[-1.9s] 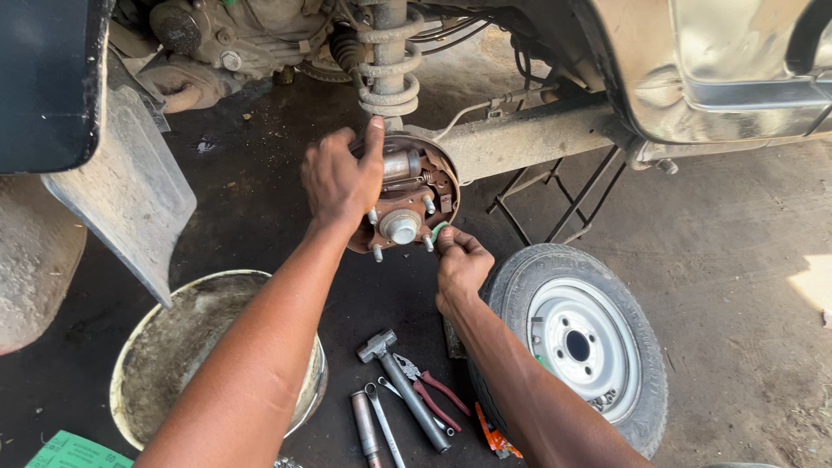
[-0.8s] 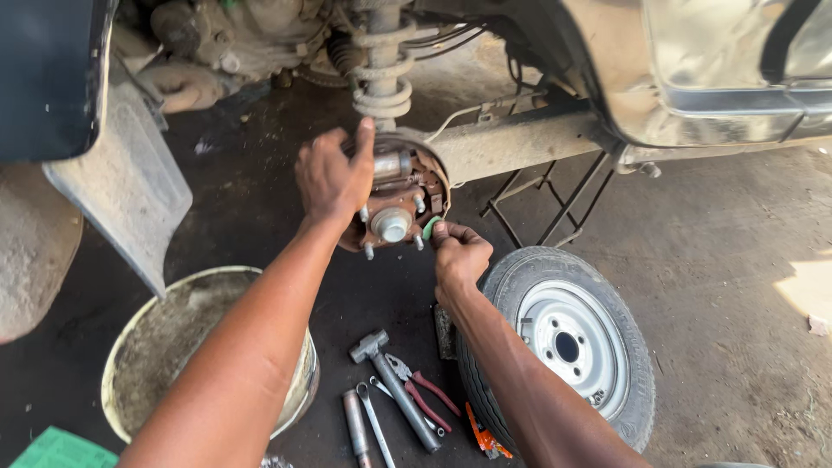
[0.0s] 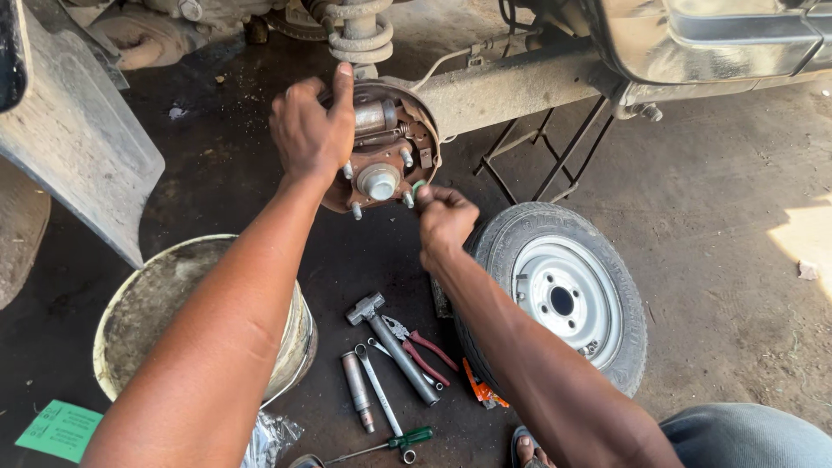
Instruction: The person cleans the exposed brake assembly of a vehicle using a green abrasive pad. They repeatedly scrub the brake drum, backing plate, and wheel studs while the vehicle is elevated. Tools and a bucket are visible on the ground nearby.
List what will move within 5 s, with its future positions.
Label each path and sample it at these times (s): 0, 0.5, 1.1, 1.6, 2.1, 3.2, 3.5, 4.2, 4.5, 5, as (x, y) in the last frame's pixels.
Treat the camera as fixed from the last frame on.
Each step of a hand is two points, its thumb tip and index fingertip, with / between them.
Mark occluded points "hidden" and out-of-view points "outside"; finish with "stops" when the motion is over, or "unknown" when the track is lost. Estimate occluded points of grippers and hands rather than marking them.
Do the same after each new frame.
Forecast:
small green and brown sandpaper piece: (419, 189) (429, 173) (418, 186) (431, 180) (411, 208) (430, 170) (423, 134) (426, 156) (430, 171) (429, 173)
left hand: (348, 70)/(318, 87) (349, 67)/(319, 85) (348, 71)/(318, 89) (350, 79)/(324, 97) (350, 80)/(323, 100) (347, 82)/(316, 98) (345, 86)/(319, 103) stops
right hand: (422, 188)/(423, 190) (436, 175)/(436, 177) (425, 182)/(428, 185) (435, 186)/(435, 186) (417, 205)/(415, 209) (421, 171)/(435, 173) (425, 143)/(432, 141) (433, 149)/(438, 148) (432, 157)/(438, 154) (436, 163)/(440, 159)

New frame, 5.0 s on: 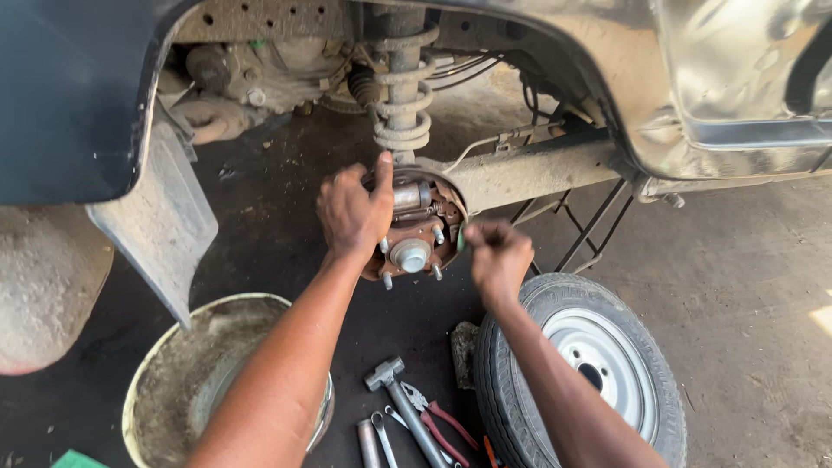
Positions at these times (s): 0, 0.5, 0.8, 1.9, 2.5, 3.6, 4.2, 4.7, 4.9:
small green and brown sandpaper piece: (463, 235) (459, 248) (464, 232) (461, 214) (435, 272) (466, 222) (458, 191) (452, 190) (457, 200)
right hand: (470, 226)/(474, 222) (463, 235)/(469, 236) (468, 224)/(474, 225) (468, 214)/(474, 216) (445, 272)/(443, 269) (450, 224)/(467, 200) (477, 219)/(462, 191) (445, 207)/(460, 193) (460, 207)/(463, 201)

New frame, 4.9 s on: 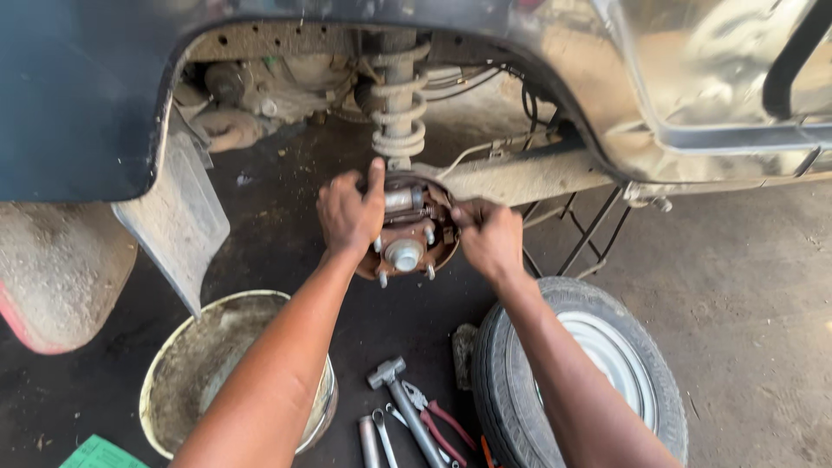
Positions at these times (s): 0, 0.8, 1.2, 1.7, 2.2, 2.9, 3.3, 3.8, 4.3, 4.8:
small green and brown sandpaper piece: (450, 203) (446, 202) (456, 209) (447, 210) (440, 201) (442, 205) (432, 194) stops
right hand: (452, 209)/(456, 203) (462, 214)/(453, 200) (464, 212)/(455, 201) (467, 214)/(454, 202) (463, 214)/(448, 192) (464, 222)/(447, 199) (453, 209)/(435, 189) (456, 212)/(435, 190) (459, 216)/(440, 196) (450, 218)/(429, 194)

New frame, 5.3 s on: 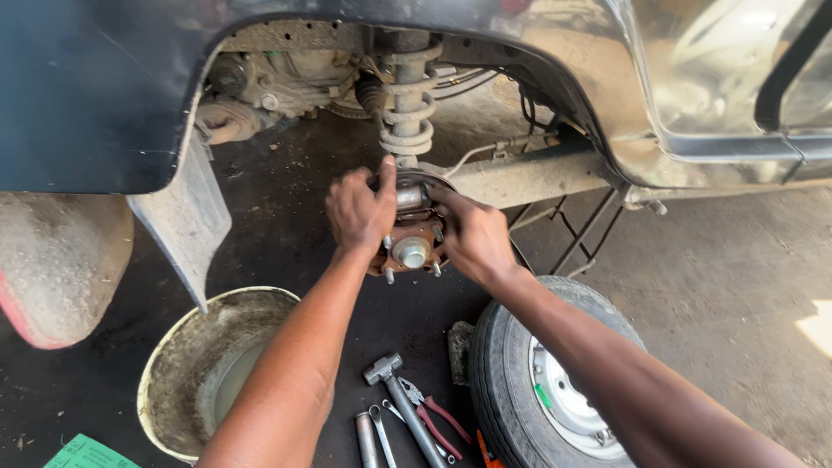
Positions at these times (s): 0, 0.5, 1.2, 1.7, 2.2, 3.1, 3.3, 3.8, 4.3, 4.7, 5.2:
small green and brown sandpaper piece: (435, 195) (432, 192) (432, 188) (437, 195) (445, 198) (450, 265) (444, 271) (453, 252) (451, 226) (447, 249) (422, 248)
left hand: (390, 161)/(367, 175) (389, 161)/(366, 175) (385, 162)/(362, 176) (384, 163)/(371, 181) (318, 148)/(357, 184) (343, 144)/(354, 189) (342, 145)/(353, 187) (331, 147)/(341, 195) (316, 151)/(312, 185) (340, 156)/(305, 178) (323, 222)/(267, 210)
right hand: (449, 212)/(434, 191) (448, 206)/(433, 188) (462, 223)/(437, 192) (448, 215)/(436, 189) (459, 215)/(451, 199) (464, 268)/(453, 252) (456, 288)/(437, 273) (456, 262)/(454, 246) (455, 234)/(449, 219) (448, 248)/(445, 245) (425, 249)/(421, 240)

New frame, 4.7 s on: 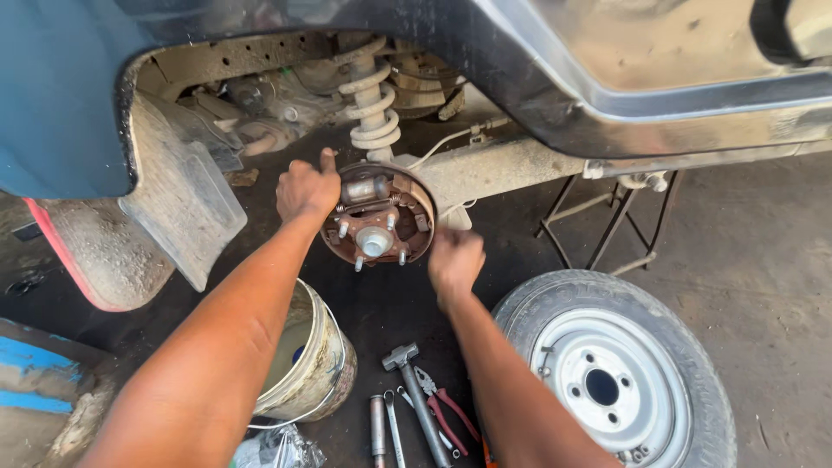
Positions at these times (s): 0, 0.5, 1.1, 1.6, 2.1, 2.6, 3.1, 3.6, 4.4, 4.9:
small green and brown sandpaper piece: (442, 237) (426, 236) (380, 254) (446, 258) (429, 245) (422, 285) (497, 241) (448, 236) (448, 195) (434, 186)
left hand: (329, 150)/(309, 172) (297, 206)/(257, 197) (274, 242)/(247, 235) (271, 262)/(253, 252) (271, 279)/(260, 268) (293, 262)/(286, 250) (306, 242)/(299, 238) (317, 230)/(314, 225) (352, 158)/(349, 168) (365, 156)/(363, 167)
right hand: (441, 235)/(442, 233) (427, 238)/(426, 229) (393, 253)/(396, 245) (444, 252)/(429, 262) (427, 244)/(438, 244) (445, 268)/(457, 270) (480, 250)/(486, 245) (446, 252)/(440, 236) (442, 211)/(447, 194) (424, 197)/(439, 180)

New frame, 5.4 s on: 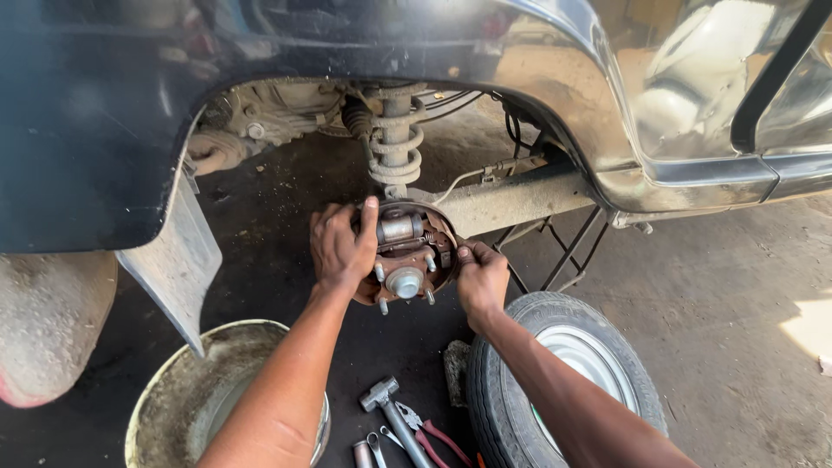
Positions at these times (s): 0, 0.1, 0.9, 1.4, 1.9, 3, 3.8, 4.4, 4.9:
small green and brown sandpaper piece: (463, 247) (455, 230) (452, 227) (452, 231) (468, 251) (471, 253) (452, 285) (460, 271) (469, 252)
right hand: (463, 248)/(463, 242) (463, 236)/(456, 227) (462, 230)/(457, 226) (464, 241)/(456, 234) (475, 261)/(464, 257) (482, 245)/(467, 241) (466, 275)/(455, 273) (467, 259)/(456, 263) (477, 257)/(466, 253)

